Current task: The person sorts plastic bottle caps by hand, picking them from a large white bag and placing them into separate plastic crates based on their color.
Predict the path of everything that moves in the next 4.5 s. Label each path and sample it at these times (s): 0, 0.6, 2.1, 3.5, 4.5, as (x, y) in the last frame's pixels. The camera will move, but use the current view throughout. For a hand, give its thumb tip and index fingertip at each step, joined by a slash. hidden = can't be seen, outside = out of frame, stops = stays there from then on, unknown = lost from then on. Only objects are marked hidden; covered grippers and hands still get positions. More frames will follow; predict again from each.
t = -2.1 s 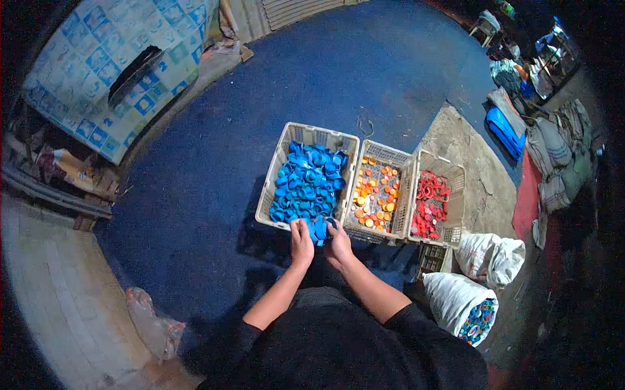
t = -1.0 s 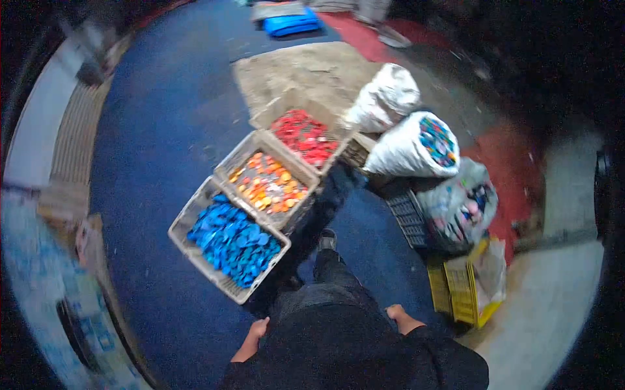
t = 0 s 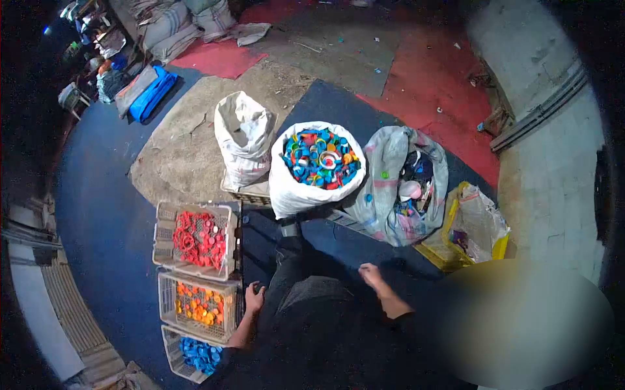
left hand: (264, 286)/(258, 281) (290, 173)/(274, 166) (282, 180)/(277, 177) (255, 175)/(265, 178) (262, 167)/(273, 171)
right hand: (358, 269)/(359, 266) (294, 161)/(291, 155) (310, 157)/(313, 155) (315, 167)/(318, 165) (310, 159)/(306, 152)

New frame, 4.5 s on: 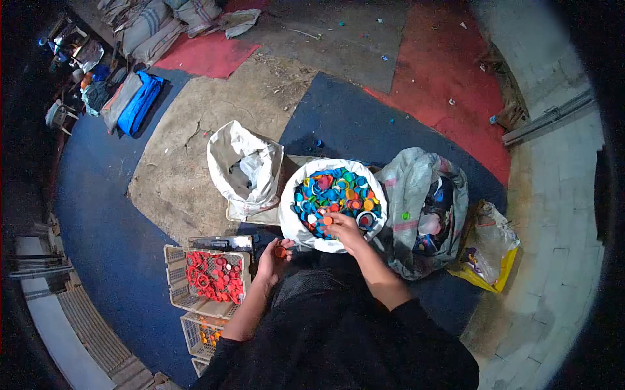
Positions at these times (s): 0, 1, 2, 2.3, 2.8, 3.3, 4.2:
handful of orange bottle caps: (281, 253) (304, 225) (291, 227) (299, 227) (293, 238) (314, 230) (295, 238)
orange bottle cap: hidden hidden hidden hidden (334, 194) (344, 213) hidden
left hand: (276, 239)/(288, 241) (298, 210)/(307, 218) (286, 215)/(294, 222) (293, 213)/(302, 222) (288, 224)/(297, 231) (310, 216)/(323, 222) (291, 223)/(298, 231)
right hand: (329, 226)/(324, 215) (330, 192)/(332, 184) (339, 203)/(339, 197) (332, 197)/(334, 189) (328, 194)/(334, 195) (351, 211)/(347, 206) (330, 217)/(341, 197)

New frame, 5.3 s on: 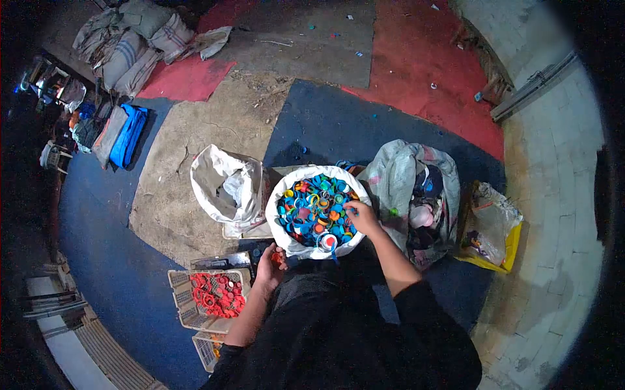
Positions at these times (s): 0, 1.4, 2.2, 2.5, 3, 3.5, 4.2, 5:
handful of orange bottle caps: (277, 258) (261, 271) (274, 265) hidden hidden hidden (297, 249) hidden
orange bottle cap: hidden hidden hidden hidden hidden (323, 239) (299, 239) hidden
left hand: (272, 244)/(279, 250) (257, 256)/(262, 265) (270, 251)/(280, 256) (296, 249)/(301, 255) (300, 257)/(297, 259) (297, 256)/(297, 261) (284, 228)/(306, 235) (292, 258)/(295, 244)
right hand: (347, 213)/(345, 208) (317, 248)/(316, 241) (319, 239)/(316, 229) (323, 222)/(321, 217) (321, 246)/(322, 236) (324, 247)/(327, 237) (304, 245)/(302, 239) (328, 237)/(325, 229)

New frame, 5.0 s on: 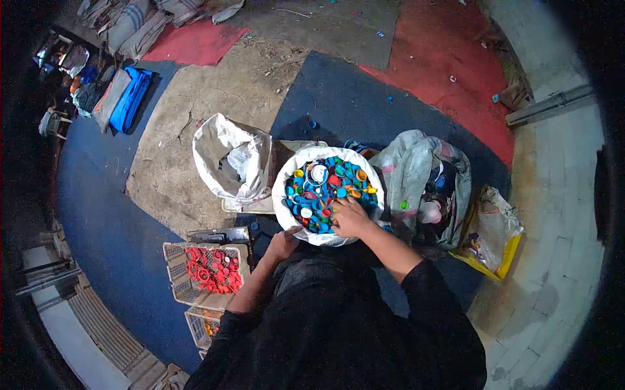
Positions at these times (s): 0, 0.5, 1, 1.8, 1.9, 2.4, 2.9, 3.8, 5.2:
handful of orange bottle caps: hidden hidden hidden (312, 223) (304, 224) (277, 237) (277, 241) (279, 245) (280, 246)
left hand: (296, 243)/(301, 228) (292, 242)/(299, 229) (294, 242)/(299, 230) (312, 201)/(326, 213) (301, 204)/(311, 216) (271, 219)/(279, 228) (273, 224)/(277, 235) (277, 227)/(281, 239) (279, 229)/(282, 241)
right hand: (337, 226)/(334, 217) (308, 225)/(305, 222) (307, 228)/(306, 222) (320, 232)/(320, 224) (333, 218)/(332, 209) (320, 227)/(327, 208) (358, 216)/(360, 211) (345, 235)/(345, 223) (364, 207)/(369, 200)

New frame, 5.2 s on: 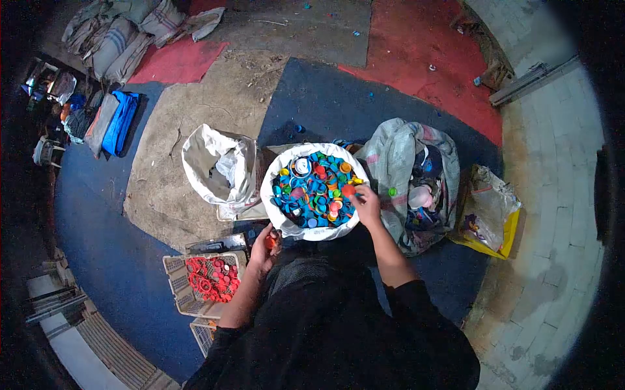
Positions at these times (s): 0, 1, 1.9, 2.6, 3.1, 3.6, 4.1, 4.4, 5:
handful of orange bottle caps: (270, 242) (284, 241) (276, 246) (281, 228) (299, 212) (275, 226) (260, 238) (262, 236) (266, 241)
orange bottle cap: hidden hidden hidden (334, 208) (320, 204) hidden hidden hidden hidden
left hand: (268, 225)/(272, 236) (280, 234)/(288, 224) (275, 238)/(281, 237) (277, 217)/(285, 220) (295, 192)/(313, 196) (269, 212)/(276, 218) (254, 224)/(262, 230) (256, 221)/(265, 228) (263, 228)/(267, 233)
right hand: (351, 197)/(355, 189) (345, 202)/(350, 197) (340, 207)/(342, 198) (337, 206)/(340, 205) (324, 198)/(320, 196) (300, 208)/(298, 203) (324, 219)/(325, 208) (306, 230)/(302, 223) (325, 219)/(322, 216)

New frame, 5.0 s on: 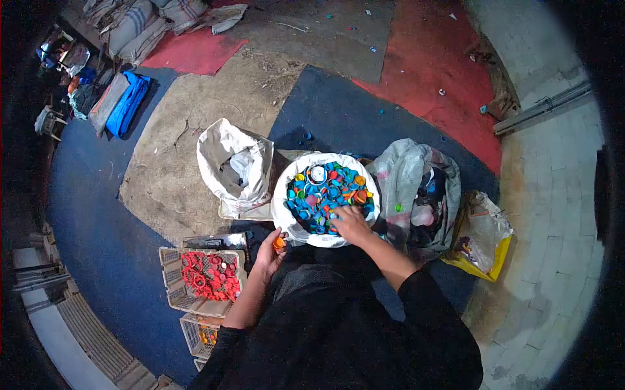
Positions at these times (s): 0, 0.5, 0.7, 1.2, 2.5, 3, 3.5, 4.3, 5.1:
handful of orange bottle caps: (279, 243) (272, 247) (270, 249) (301, 234) (300, 241) (298, 248) (292, 248) (331, 235) (330, 230)
left hand: (278, 230)/(281, 235) (271, 233)/(275, 240) (268, 235)/(273, 242) (293, 218)/(309, 223) (294, 226)/(303, 231) (292, 232)/(299, 239) (286, 234)/(296, 238) (336, 215)/(336, 221) (327, 208)/(337, 212)
right hand: (337, 227)/(334, 224) (336, 237)/(338, 233) (332, 236)/(337, 232) (345, 224)/(342, 215) (315, 232)/(317, 216) (326, 200)/(319, 190) (334, 205)/(333, 199) (345, 219)/(346, 210) (350, 218)/(352, 216)

